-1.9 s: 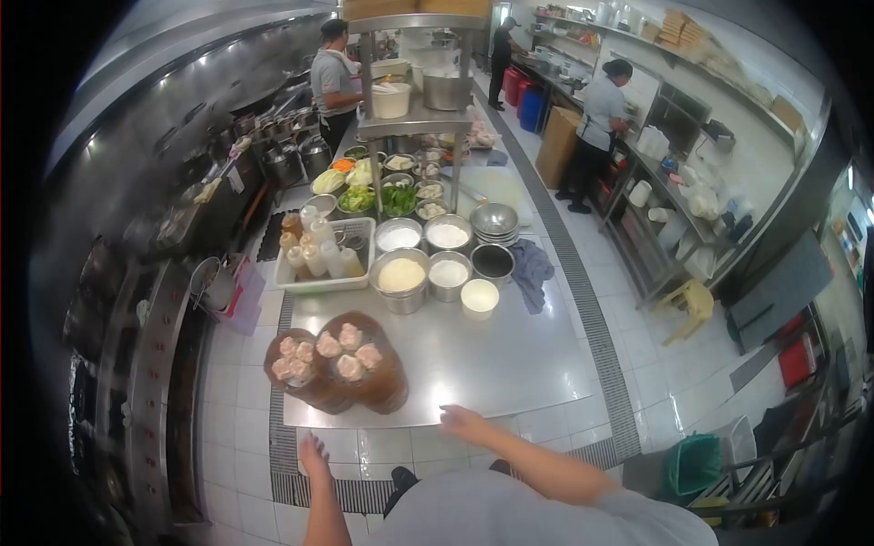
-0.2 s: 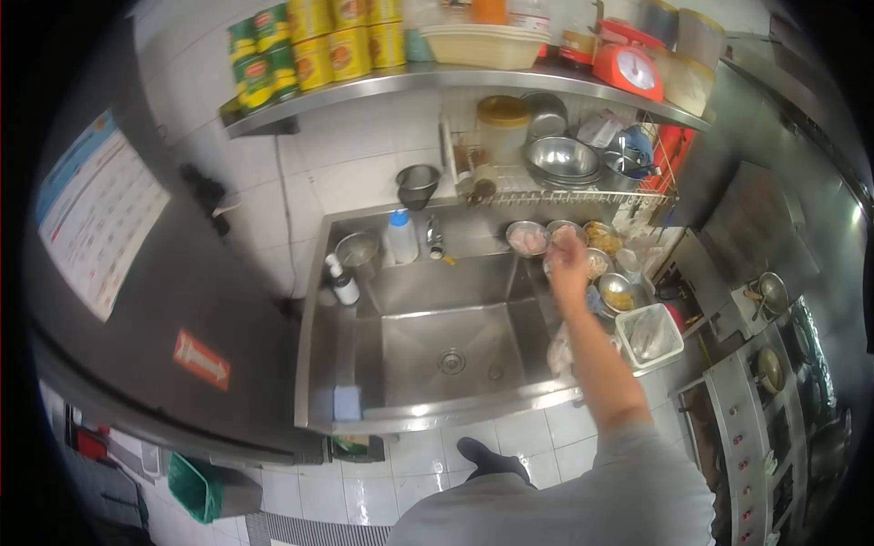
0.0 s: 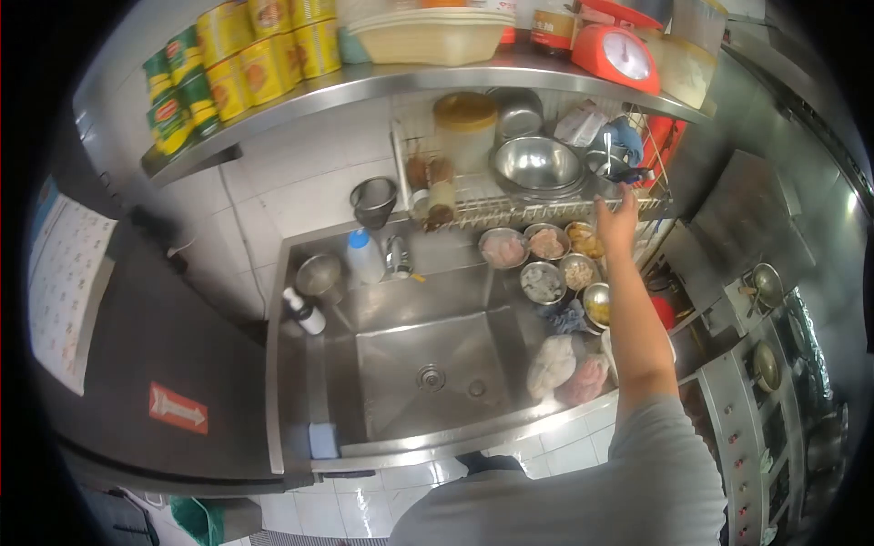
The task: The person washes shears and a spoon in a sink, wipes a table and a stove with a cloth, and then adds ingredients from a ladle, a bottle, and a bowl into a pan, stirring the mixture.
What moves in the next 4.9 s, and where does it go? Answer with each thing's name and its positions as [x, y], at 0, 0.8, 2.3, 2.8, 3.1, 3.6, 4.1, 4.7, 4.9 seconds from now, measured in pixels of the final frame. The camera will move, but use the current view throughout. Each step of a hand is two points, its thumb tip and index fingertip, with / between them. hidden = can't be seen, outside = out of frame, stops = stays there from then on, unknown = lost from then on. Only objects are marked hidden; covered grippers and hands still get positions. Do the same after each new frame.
steel cup holding shears and a white spoon: [610, 168] [623, 237] [385, 309] [390, 317] stops
left hand: [347, 545]/[341, 543] [403, 286]/[403, 288] [381, 326]/[375, 329] [385, 337]/[384, 340] [392, 335]/[391, 339] stops
right hand: [604, 193]/[627, 183] [639, 283]/[653, 263] [397, 302]/[397, 300] [420, 331]/[422, 323] [469, 378]/[467, 376] [453, 359]/[450, 356] [453, 374]/[450, 371] [456, 370]/[452, 366] [454, 360]/[450, 356]

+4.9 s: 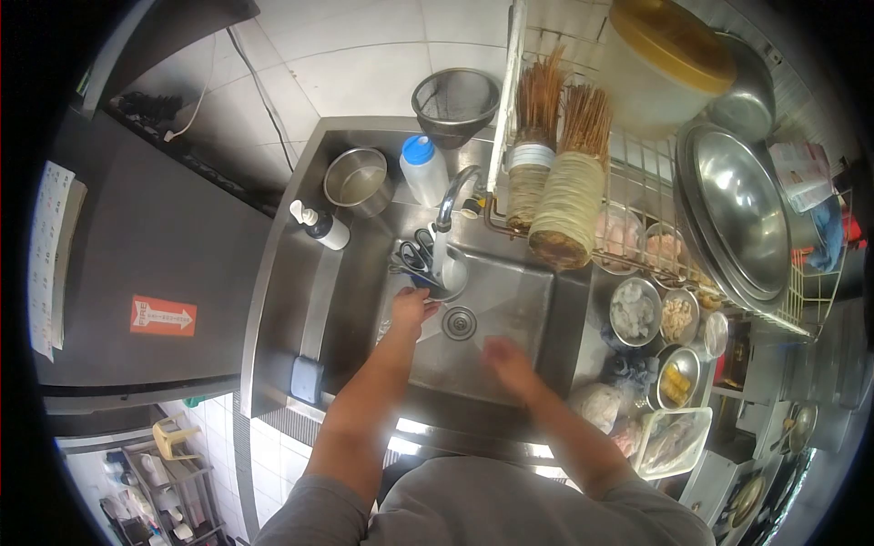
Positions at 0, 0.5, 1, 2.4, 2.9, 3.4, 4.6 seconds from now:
steel cup holding shears and a white spoon: [434, 270] [434, 267] [429, 269] outside outside outside outside
left hand: [426, 287]/[424, 287] [425, 287]/[422, 285] [416, 292]/[414, 289] outside outside outside outside
right hand: [486, 351]/[484, 342] [488, 280]/[492, 261] [486, 235]/[494, 197] [283, 484]/[271, 477] [255, 481]/[248, 474] outside outside

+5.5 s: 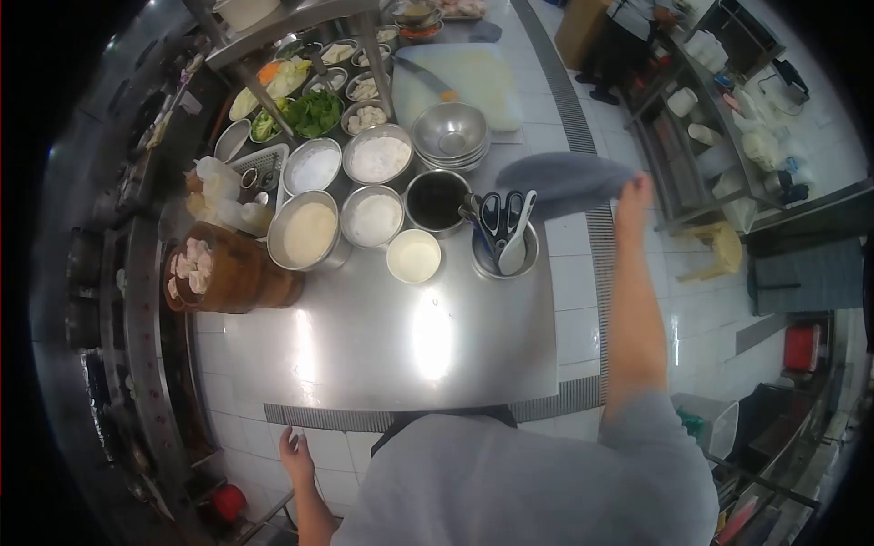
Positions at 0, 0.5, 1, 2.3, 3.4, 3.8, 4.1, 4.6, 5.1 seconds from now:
blue-grey cloth: [567, 180] [562, 336] [455, 330] [331, 375] [445, 409] [382, 430] [356, 427] [330, 439] [290, 422]
left hand: [301, 434]/[287, 425] [341, 473]/[333, 468] [338, 478]/[330, 472] [363, 504]/[358, 499] [423, 414]/[418, 408] [338, 472]/[322, 456] [255, 467]/[292, 446] [277, 493]/[255, 446] [243, 482]/[225, 448]
right hand: [626, 179]/[626, 168] [573, 296]/[576, 280] [449, 349]/[458, 309] [342, 410]/[328, 368] [464, 420]/[466, 411] [444, 434]/[431, 428] [427, 411]/[380, 410] [388, 457]/[367, 425] [315, 429]/[301, 397]

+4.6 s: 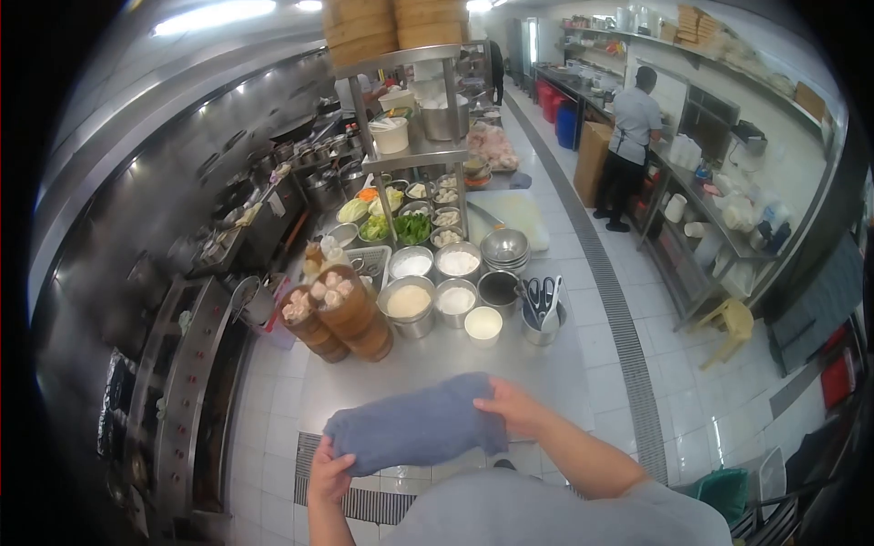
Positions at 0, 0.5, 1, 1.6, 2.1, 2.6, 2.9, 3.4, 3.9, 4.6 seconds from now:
blue-grey cloth: [414, 426] [376, 411] [351, 422] [427, 388] [479, 410] [410, 382] [318, 393] [461, 394] [585, 361] [542, 270]
left hand: [355, 455]/[345, 419] [317, 449]/[306, 425] [299, 463]/[287, 441] [417, 410]/[414, 406] [358, 445]/[365, 432] outside outside [362, 543]/[360, 540] [408, 478]/[399, 475] outside
right hand: [475, 402]/[460, 384] [427, 372]/[419, 355] [417, 374]/[406, 355] [431, 335]/[433, 325] [483, 389]/[486, 359] [394, 396]/[396, 366] [304, 413]/[301, 387] [451, 414]/[450, 386] [592, 354]/[592, 337] [550, 252]/[554, 240]

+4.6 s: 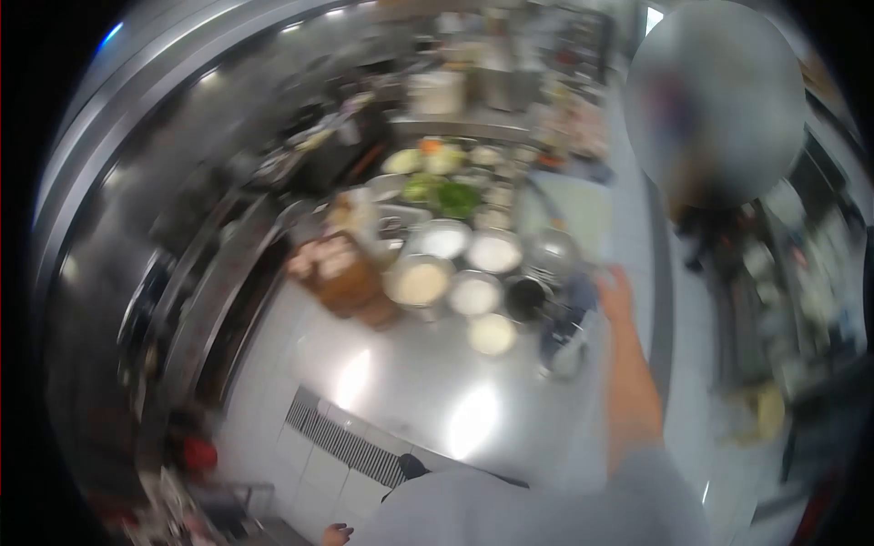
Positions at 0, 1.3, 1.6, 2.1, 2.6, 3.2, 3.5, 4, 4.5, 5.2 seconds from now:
light green cloth: hidden [225, 234] [225, 234] [225, 234] [225, 234] [225, 234] [225, 234] [225, 232] [181, 216] [173, 229]
light green cloth: hidden [183, 311] [183, 311] [183, 311] [183, 311] [183, 310] [182, 344] [174, 336] stops
left hand: [350, 529]/[354, 519] [298, 519]/[301, 522] [281, 512]/[284, 516] [254, 483]/[258, 481] [183, 358]/[184, 358] [188, 306]/[186, 305] [184, 339]/[182, 339] [174, 328]/[170, 327] [183, 223]/[180, 220] [160, 244]/[164, 244]
right hand: [597, 275]/[608, 262] [304, 423]/[304, 411] [245, 382]/[245, 375] [294, 353]/[297, 353] [299, 345]/[306, 345] [216, 265]/[220, 261] [219, 260]/[223, 254] [228, 240]/[228, 237] [182, 208]/[182, 209] [184, 214]/[183, 216]

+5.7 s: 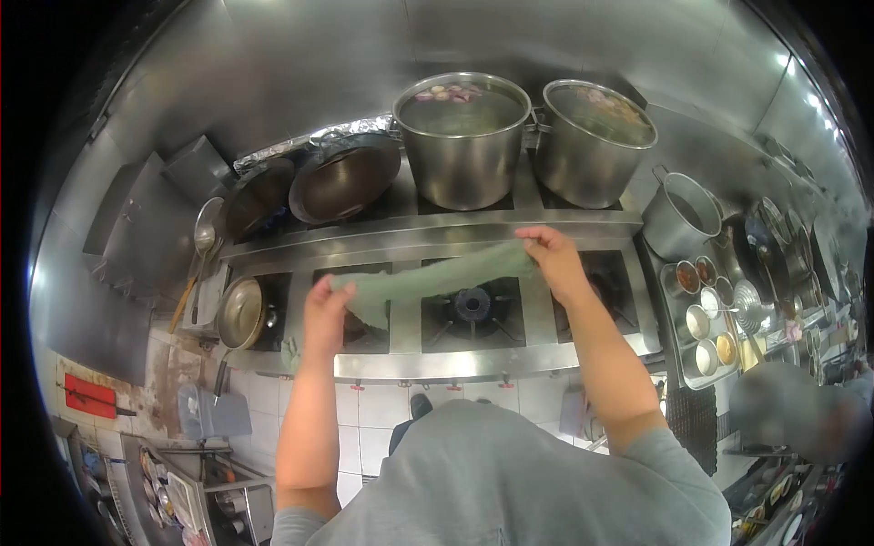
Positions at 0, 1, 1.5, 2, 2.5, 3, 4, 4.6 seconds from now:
light green cloth: [430, 281] [431, 354] [405, 348] [404, 276] [405, 291] [497, 248] [449, 359] [542, 255]
left hand: [350, 285]/[350, 275] [421, 345]/[430, 342] [342, 444]/[347, 444] [342, 496]/[342, 498] [337, 446]/[337, 447] [331, 420]/[332, 419] [340, 416]/[339, 414] [368, 434]/[364, 433]
right hand: [525, 243]/[522, 222] [436, 352]/[432, 329] [384, 382]/[387, 348] [378, 283]/[395, 259] [380, 301]/[400, 279] [480, 238]/[513, 240] [442, 383]/[447, 357] [524, 248]/[540, 242]

